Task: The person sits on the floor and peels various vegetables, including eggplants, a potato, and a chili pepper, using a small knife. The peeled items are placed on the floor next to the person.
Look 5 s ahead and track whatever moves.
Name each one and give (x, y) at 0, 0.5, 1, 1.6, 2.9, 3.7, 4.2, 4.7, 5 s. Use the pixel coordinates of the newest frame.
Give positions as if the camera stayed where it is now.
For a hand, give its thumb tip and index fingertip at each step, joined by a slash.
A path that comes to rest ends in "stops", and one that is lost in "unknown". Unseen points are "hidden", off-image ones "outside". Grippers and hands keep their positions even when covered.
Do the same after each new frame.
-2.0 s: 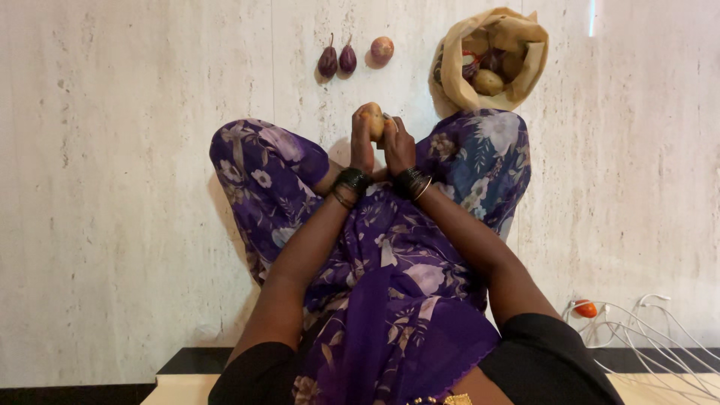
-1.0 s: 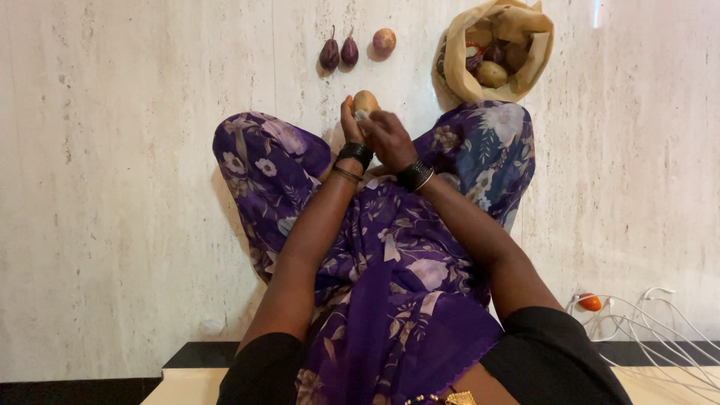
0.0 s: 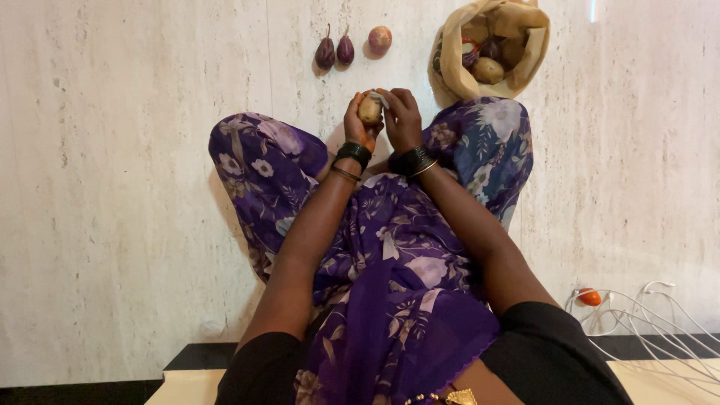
small folded grey cloth: (379, 99) (359, 111) (378, 98) (383, 97) (389, 89) (384, 96) (384, 96) (382, 95) (367, 105)
left hand: (357, 94)/(371, 92) (348, 95)/(372, 90) (359, 95)/(376, 97) (356, 85)/(376, 93) (358, 90)/(380, 87) (342, 90)/(375, 88) (340, 90)/(373, 89) (337, 90)/(372, 89) (332, 89)/(368, 85)
right hand: (389, 109)/(381, 89) (362, 128)/(355, 109) (389, 114)/(379, 89) (391, 112)/(382, 86) (395, 98)/(390, 82) (383, 106)/(382, 87) (380, 110)/(380, 88) (385, 103)/(381, 86) (374, 118)/(363, 101)

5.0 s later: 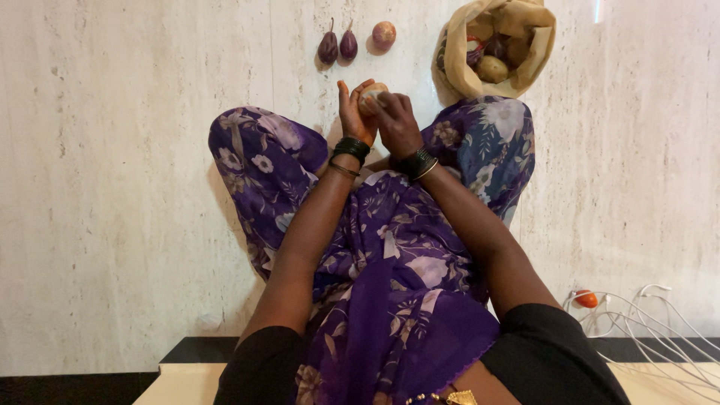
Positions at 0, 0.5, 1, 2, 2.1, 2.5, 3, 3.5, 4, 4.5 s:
light brown potato: (371, 97) (377, 103) (370, 97) (379, 93) (380, 91) (390, 93) (397, 96) (417, 43) (409, 33) (412, 36)
small folded grey cloth: (370, 100) (390, 87) (386, 94) (386, 97) (385, 97) (406, 87) (410, 97) hidden hidden hidden
left hand: (335, 83)/(371, 80) (340, 82)/(378, 82) (333, 82)/(371, 76) (366, 90)/(377, 77) (374, 96)/(376, 78) (387, 104)/(375, 74) (382, 95)/(385, 82) (362, 90)/(371, 84) (368, 94)/(381, 91) (379, 97)/(387, 97)
right hand: (377, 113)/(366, 96) (403, 104)/(392, 80) (393, 105)/(381, 90) (396, 109)/(392, 86) (394, 107)/(389, 87) (407, 92)/(401, 81) (391, 105)/(398, 87) (404, 52)/(427, 23) (420, 33)/(429, 11) (469, 28)/(478, 23)

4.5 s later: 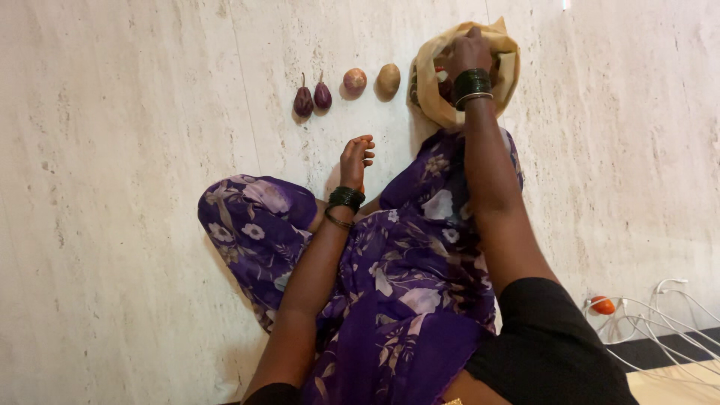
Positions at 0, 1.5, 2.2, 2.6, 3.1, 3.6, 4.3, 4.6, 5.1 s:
red chili pepper: hidden (383, 124) (389, 111) (392, 104) stops
left hand: (363, 141)/(371, 138) (365, 143)/(374, 144) (371, 143)/(379, 128) (379, 150)/(383, 145) (384, 158)/(386, 152) stops
right hand: (441, 61)/(449, 55) (389, 120)/(390, 115) (387, 130)/(390, 120) (453, 90)/(454, 82) (427, 90)/(434, 77) (445, 80)/(448, 75) (402, 98)/(402, 97) (390, 104)/(389, 102) (475, 46)/(472, 44)

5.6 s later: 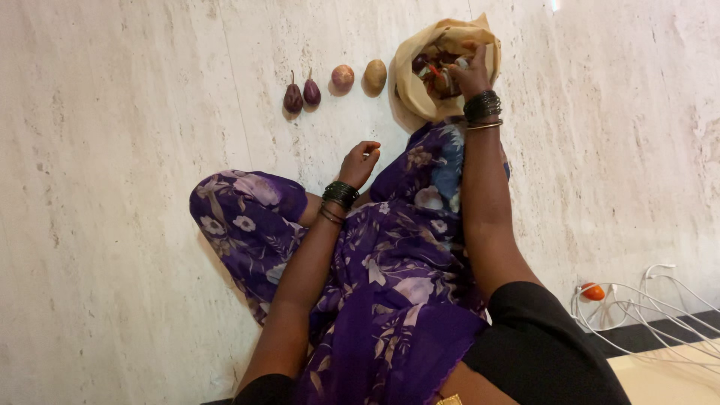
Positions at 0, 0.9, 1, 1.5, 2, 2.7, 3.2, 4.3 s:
small folded grey cloth: hidden (371, 143) (377, 140) (379, 130) (374, 140) (383, 126) (382, 126) (377, 126)
green chili pepper: hidden (358, 132) (357, 131) (354, 136) (364, 144) (372, 130) (373, 131) (366, 124)
left hand: (378, 151)/(377, 146) (350, 132)/(354, 128) (342, 132)/(346, 130) (351, 133)/(342, 132) (361, 137)/(353, 128) (371, 140)/(367, 133) (369, 140)/(369, 136) (362, 138)/(363, 133)
right hand: (450, 67)/(462, 42) (371, 130)/(369, 125) (377, 129)/(376, 120) (381, 130)/(379, 113) (371, 137)/(369, 128) (384, 118)/(382, 110) (383, 118)/(384, 108) (374, 122)/(381, 116)

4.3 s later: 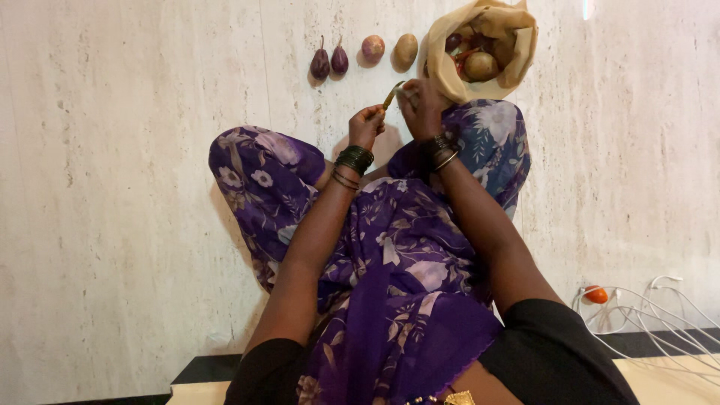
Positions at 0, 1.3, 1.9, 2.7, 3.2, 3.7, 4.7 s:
small folded grey cloth: (403, 97) (392, 108) (392, 107) (408, 95) (394, 109) (401, 103) (413, 95)
right hand: (400, 93)/(408, 86) (395, 106)/(395, 95) (398, 105)/(399, 94) (409, 91)/(414, 83) (398, 107)/(399, 97) (402, 100)/(407, 86) (413, 90)/(419, 78)

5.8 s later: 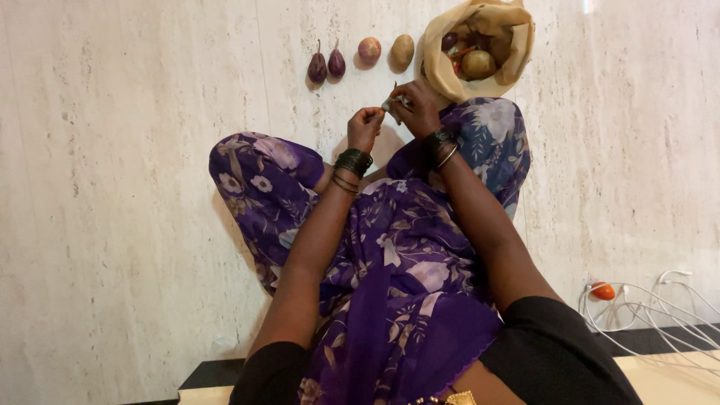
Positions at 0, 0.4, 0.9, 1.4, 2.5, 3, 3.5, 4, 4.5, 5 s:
small folded grey cloth: (393, 107) (398, 103) (411, 92) (404, 93) (390, 108) (390, 111) (407, 96) (407, 96) (483, 53) hidden
green chili pepper: (387, 105) (386, 96) (384, 97) (387, 101) (380, 109) (380, 108) (386, 104) (378, 100) (357, 84) (356, 89)
left hand: (382, 112)/(382, 113) (379, 110)/(380, 110) (377, 110)/(380, 109) (377, 110)/(383, 115) (371, 107)/(377, 122) (371, 104)/(380, 120) (371, 103)/(380, 119) (370, 104)/(379, 117) (358, 87)/(354, 97) (362, 93)/(344, 96)
right hand: (393, 103)/(395, 96) (399, 99)/(402, 90) (413, 87)/(417, 79) (407, 88)/(411, 81) (387, 107)/(391, 99) (390, 107)/(394, 99) (409, 91)/(415, 84) (410, 88)/(416, 83) (491, 46)/(499, 43) (457, 45)/(459, 38)

